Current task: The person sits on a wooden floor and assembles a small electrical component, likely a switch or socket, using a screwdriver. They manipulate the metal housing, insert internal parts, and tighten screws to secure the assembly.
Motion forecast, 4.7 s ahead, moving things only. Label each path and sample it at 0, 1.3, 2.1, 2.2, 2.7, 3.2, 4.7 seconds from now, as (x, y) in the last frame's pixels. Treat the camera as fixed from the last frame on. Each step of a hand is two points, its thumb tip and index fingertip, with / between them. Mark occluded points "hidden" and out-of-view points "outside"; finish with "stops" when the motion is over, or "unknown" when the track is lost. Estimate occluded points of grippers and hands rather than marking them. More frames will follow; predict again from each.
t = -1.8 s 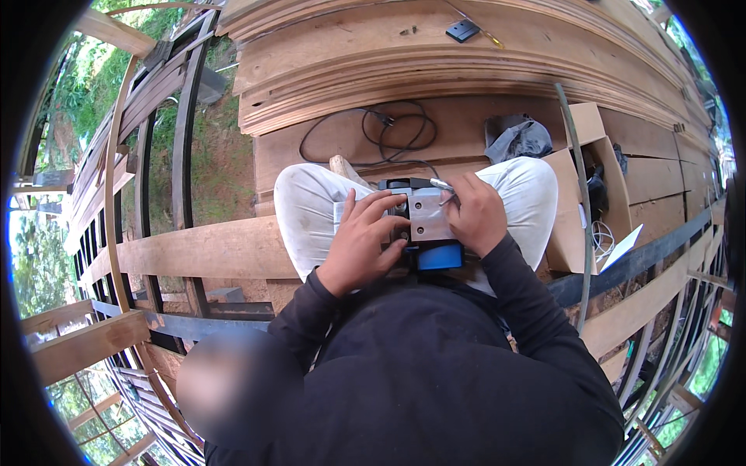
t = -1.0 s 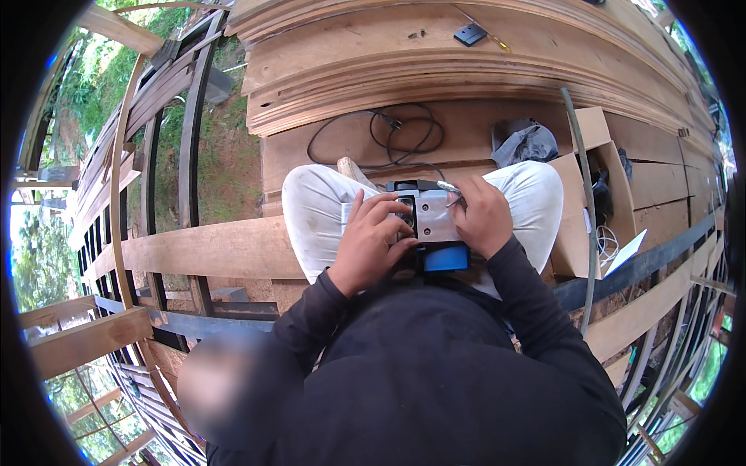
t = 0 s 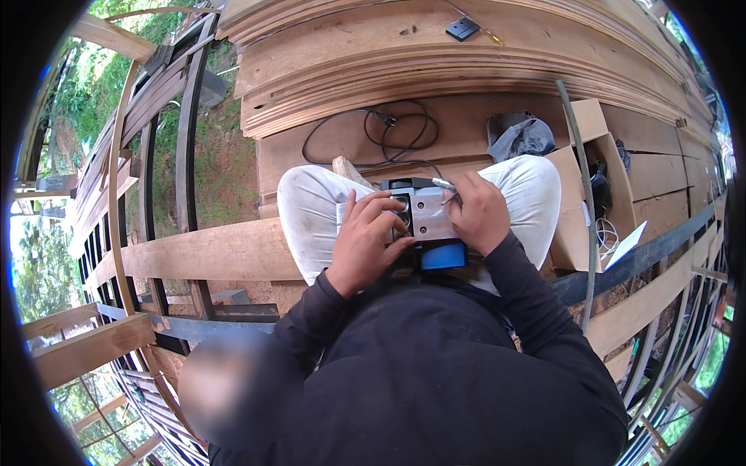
small dark bolt: hidden (387, 209) (392, 35) (392, 34) stops
left hand: (406, 240)/(403, 227) (386, 215)/(385, 209) (391, 37)/(386, 38) (394, 31)/(389, 31) (398, 147)/(399, 133) (401, 243)/(402, 213) (397, 237)/(395, 200)

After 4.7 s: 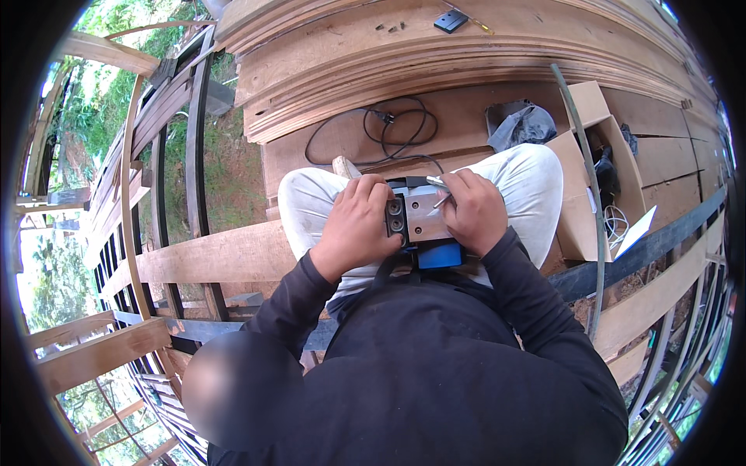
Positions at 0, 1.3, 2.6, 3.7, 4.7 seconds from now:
blue and silver electric planer: (410, 217) (400, 208) (412, 215) (405, 215) (387, 224)
metal T-handle socket wrench: (439, 184) (440, 180) (439, 183) (440, 181) (484, 196)
three-hole metal clamp plate: (396, 219) (343, 74) (338, 54) stops
slotted planer blade with brass holder: hidden (401, 219) hidden (395, 213) (435, 182)
left hand: (393, 231)/(388, 195) (325, 63)/(326, 62) (398, 216)/(398, 209) (384, 198)/(385, 187) (406, 151)/(414, 142)

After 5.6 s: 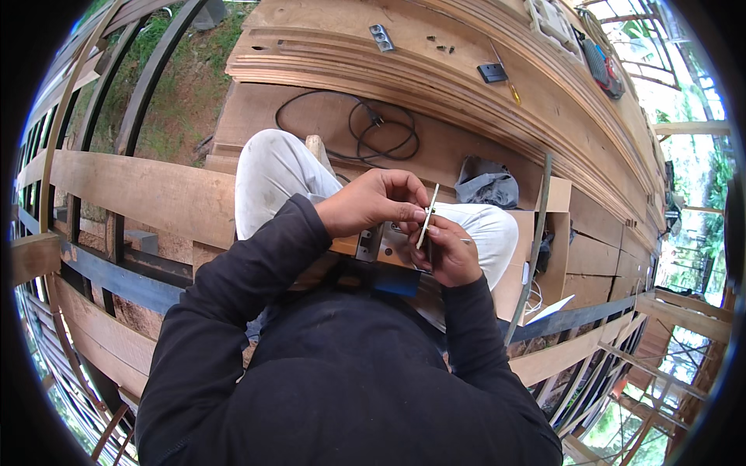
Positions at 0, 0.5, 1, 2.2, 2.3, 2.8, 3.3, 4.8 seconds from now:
metal T-handle socket wrench: (463, 241) (461, 247) (459, 248) (458, 256) (458, 256) (454, 258) (455, 258) (408, 273)
slotted planer blade with brass holder: (428, 217) (428, 227) (429, 233) (420, 230) (420, 230) (416, 234) (417, 231) (420, 258)
left hand: (420, 211)/(424, 205) (423, 223)/(425, 214) (424, 228)/(424, 219) (418, 211)/(415, 217) (418, 211)/(416, 218) (418, 201)/(418, 210) (414, 194)/(420, 204) (416, 238)/(407, 235)
right hand: (434, 225)/(408, 219) (433, 232)/(408, 230) (432, 237)/(410, 243) (431, 234)/(409, 223) (432, 235)/(409, 223) (424, 238)/(405, 227) (426, 235)/(406, 225) (432, 254)/(413, 284)

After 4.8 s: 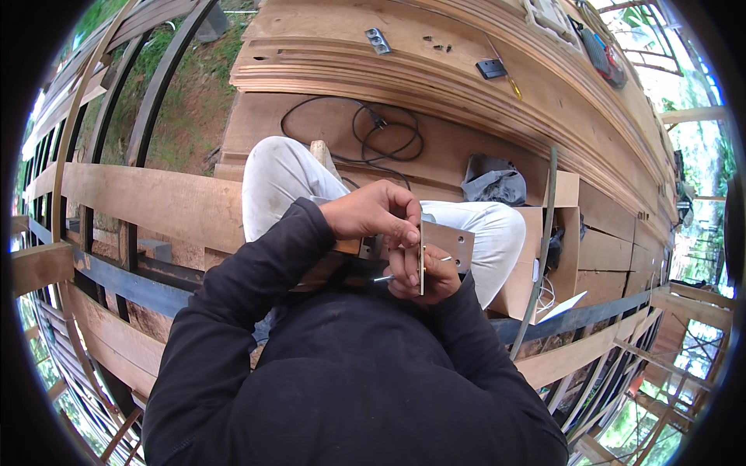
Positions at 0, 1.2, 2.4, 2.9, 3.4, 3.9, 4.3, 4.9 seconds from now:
metal T-handle socket wrench: (410, 271) (382, 271) (454, 276) (442, 279) (434, 280) (430, 285) (426, 285) (430, 277)
slotted planer blade with brass holder: (422, 256) (421, 245) (431, 228) (420, 232) (413, 233) (413, 234) (412, 242) (417, 245)
left hand: (417, 236)/(409, 234) (420, 218)/(415, 223) (415, 215)/(429, 216) (411, 219)/(423, 220) (404, 213)/(409, 212) (398, 218)/(400, 214) (397, 222)/(410, 211) (398, 236)/(413, 224)
right hand: (433, 252)/(416, 283) (423, 232)/(404, 266) (433, 243)/(440, 249) (412, 246)/(432, 249) (420, 255)/(431, 240) (417, 257)/(429, 245) (415, 258)/(429, 248) (410, 254)/(422, 246)

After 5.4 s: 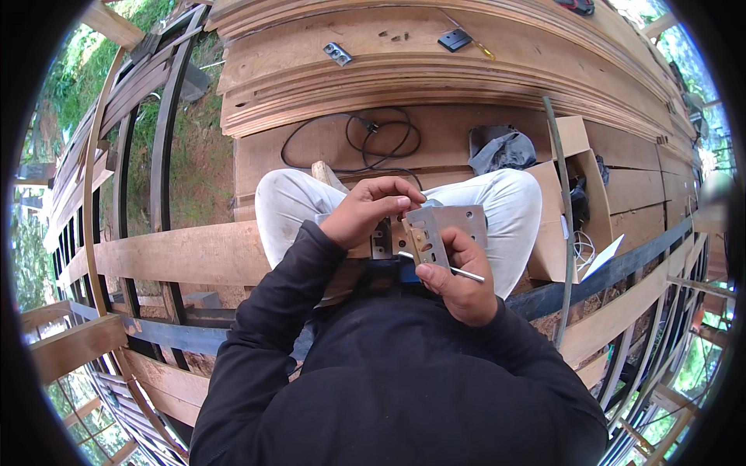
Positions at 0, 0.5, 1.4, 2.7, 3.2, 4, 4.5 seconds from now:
blue and silver electric planer: (394, 239) (394, 239) (394, 239) (394, 239) (394, 239) (394, 239) (399, 217)
metal T-handle socket wrench: (457, 271) (467, 278) (456, 271) (458, 266) (433, 293) (487, 253) (485, 150)
slotted planer blade with brass holder: (425, 239) (428, 242) (415, 236) (416, 239) (397, 240) (445, 213) (472, 126)
left hand: (405, 203)/(418, 198) (408, 206)/(418, 197) (385, 212)/(404, 207) (400, 228)/(410, 230) (398, 226)/(422, 211) (388, 192)/(403, 176) (394, 221)/(376, 179)
right hand: (422, 268)/(422, 250) (428, 273)/(427, 250) (421, 273)/(414, 241) (421, 264)/(416, 243) (403, 278)/(408, 247) (473, 222)/(456, 218) (494, 135)/(480, 132)

